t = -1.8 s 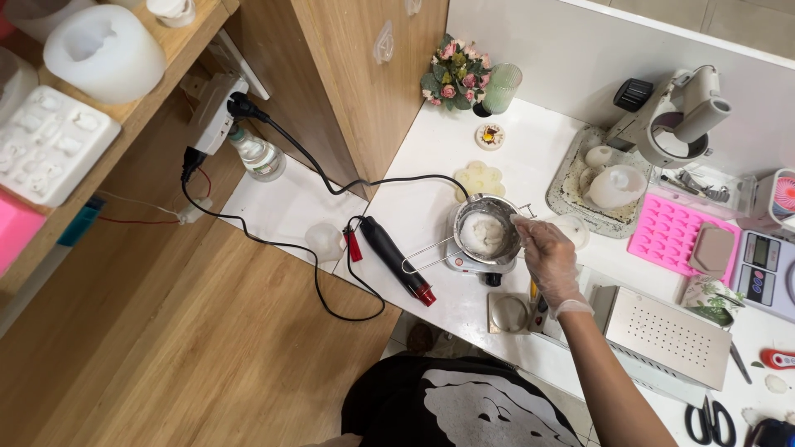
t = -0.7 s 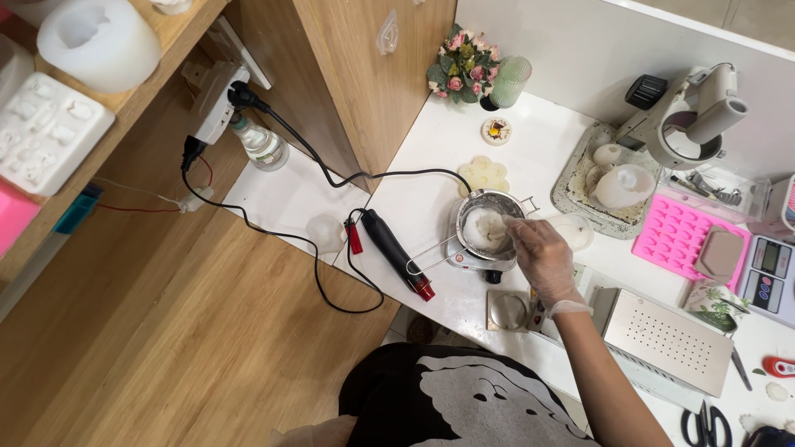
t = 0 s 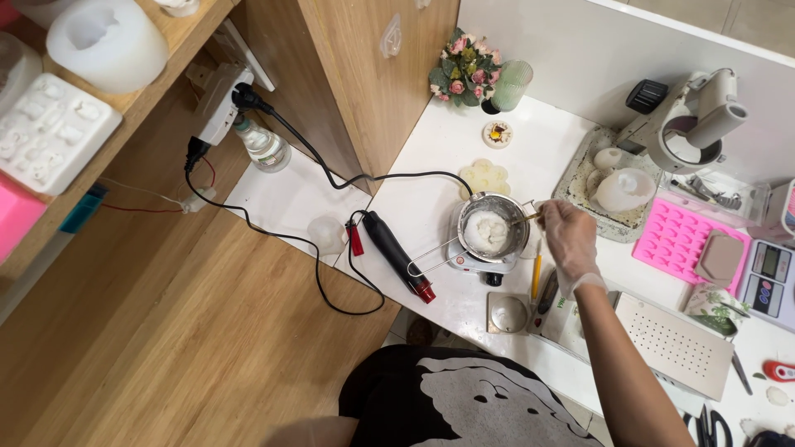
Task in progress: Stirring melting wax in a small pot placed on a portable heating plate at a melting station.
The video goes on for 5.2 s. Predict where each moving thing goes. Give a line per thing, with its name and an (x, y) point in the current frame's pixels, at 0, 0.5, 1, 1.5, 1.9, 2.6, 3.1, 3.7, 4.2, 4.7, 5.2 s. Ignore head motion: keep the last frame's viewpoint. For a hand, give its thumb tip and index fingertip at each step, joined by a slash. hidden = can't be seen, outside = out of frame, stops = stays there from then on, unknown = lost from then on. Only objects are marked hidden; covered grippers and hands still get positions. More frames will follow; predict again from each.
small gold metal stirring spoon: (524, 220) (528, 218) (534, 220) (536, 220) (527, 227) (503, 227) (511, 229) (518, 226) (523, 225) (518, 228) (524, 222)
left hand: (320, 356)/(324, 338) (461, 272)/(437, 231) (451, 261)/(441, 237) stops
right hand: (543, 207)/(538, 210) (549, 204)/(538, 212) (563, 207)/(547, 216) (576, 208)/(558, 218) (568, 211)/(551, 218) (516, 221)/(510, 219) (533, 217)/(526, 219) (534, 221)/(527, 219) (551, 218)/(539, 223) (538, 222)/(532, 221) (546, 216)/(537, 215)

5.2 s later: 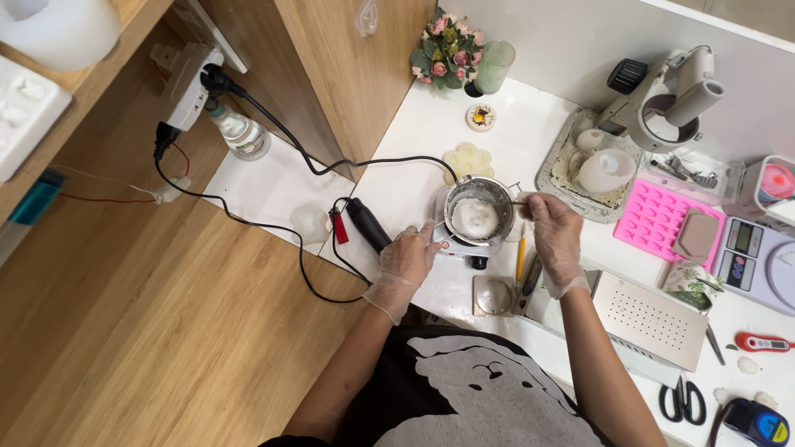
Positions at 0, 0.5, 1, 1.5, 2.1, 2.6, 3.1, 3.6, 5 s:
small gold metal stirring spoon: (513, 204) (499, 198) (514, 199) (513, 206) (496, 209) (497, 203) (517, 197) (522, 205) (515, 199)
right hand: (535, 197)/(526, 196) (501, 199)/(497, 200) (523, 200)/(515, 206) (533, 193)/(523, 200) (513, 202)/(506, 202) (513, 195)/(508, 194) (528, 191)/(524, 191) (548, 193)/(536, 202) (526, 200)/(519, 199)

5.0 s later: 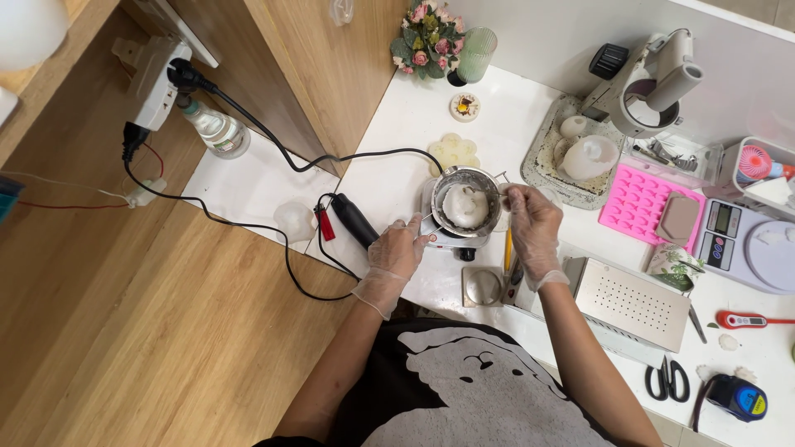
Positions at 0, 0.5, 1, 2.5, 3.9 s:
small gold metal stirring spoon: (499, 190) (498, 193) (483, 208) (503, 196) (476, 183)
right hand: (510, 191)/(504, 189) (513, 190)/(509, 188) (495, 203)/(487, 203) (534, 182)/(521, 188) (487, 185)/(483, 181)

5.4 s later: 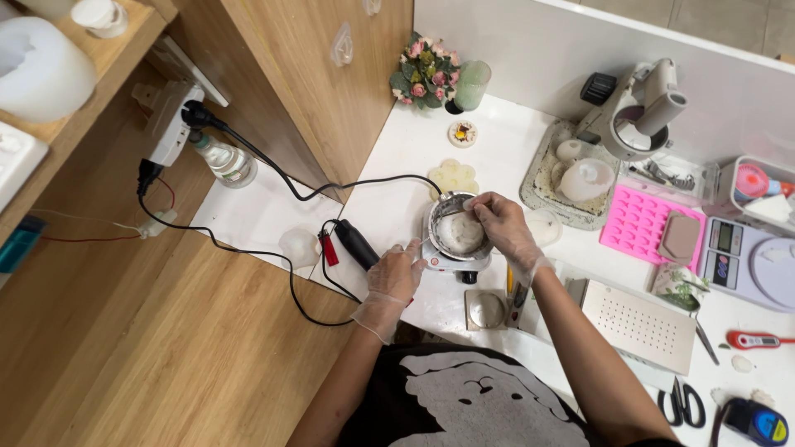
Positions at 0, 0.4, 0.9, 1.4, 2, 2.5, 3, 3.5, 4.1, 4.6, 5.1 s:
right hand: (477, 205)/(470, 208) (477, 209)/(471, 211) (476, 209)/(470, 212) (473, 212)/(469, 217) (476, 208)/(468, 207) (475, 217)/(468, 212) (476, 216)/(467, 210) (477, 218)/(470, 210) (481, 219)/(478, 211) stops

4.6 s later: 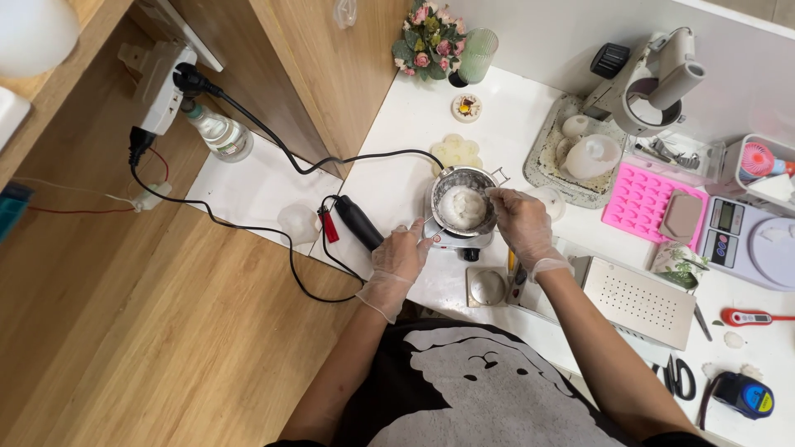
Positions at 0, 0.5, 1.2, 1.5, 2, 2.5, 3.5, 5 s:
small gold metal stirring spoon: (482, 192) (482, 195) (488, 181) (497, 180) (489, 190) (474, 202) (480, 203) (507, 199)
right hand: (493, 198)/(491, 194) (494, 198)/(492, 191) (488, 193)/(481, 183) (501, 178)/(501, 180) (501, 189)/(496, 189) (489, 202)/(484, 198) (498, 201)/(488, 199) (528, 191)/(518, 194)

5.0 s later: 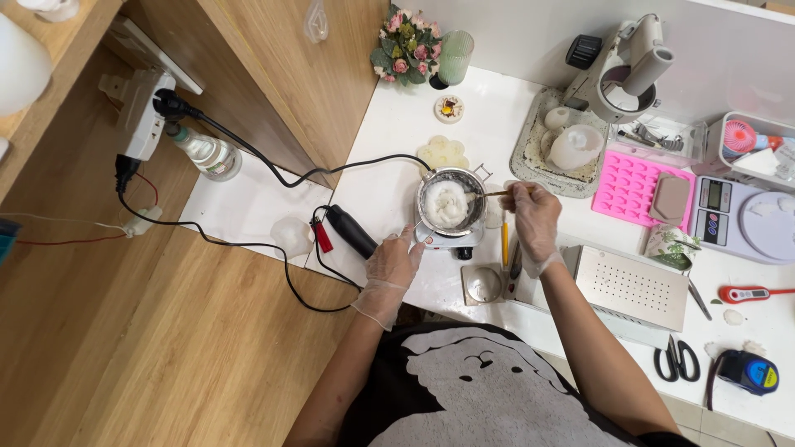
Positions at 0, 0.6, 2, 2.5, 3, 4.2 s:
small gold metal stirring spoon: (494, 194) (471, 196) (480, 194) (452, 195) (470, 198) (486, 204)
right hand: (514, 185)/(505, 188) (490, 189)/(481, 190) (487, 188)/(484, 188) (470, 190)/(465, 192) (480, 191)/(483, 195) (507, 195)/(498, 200)

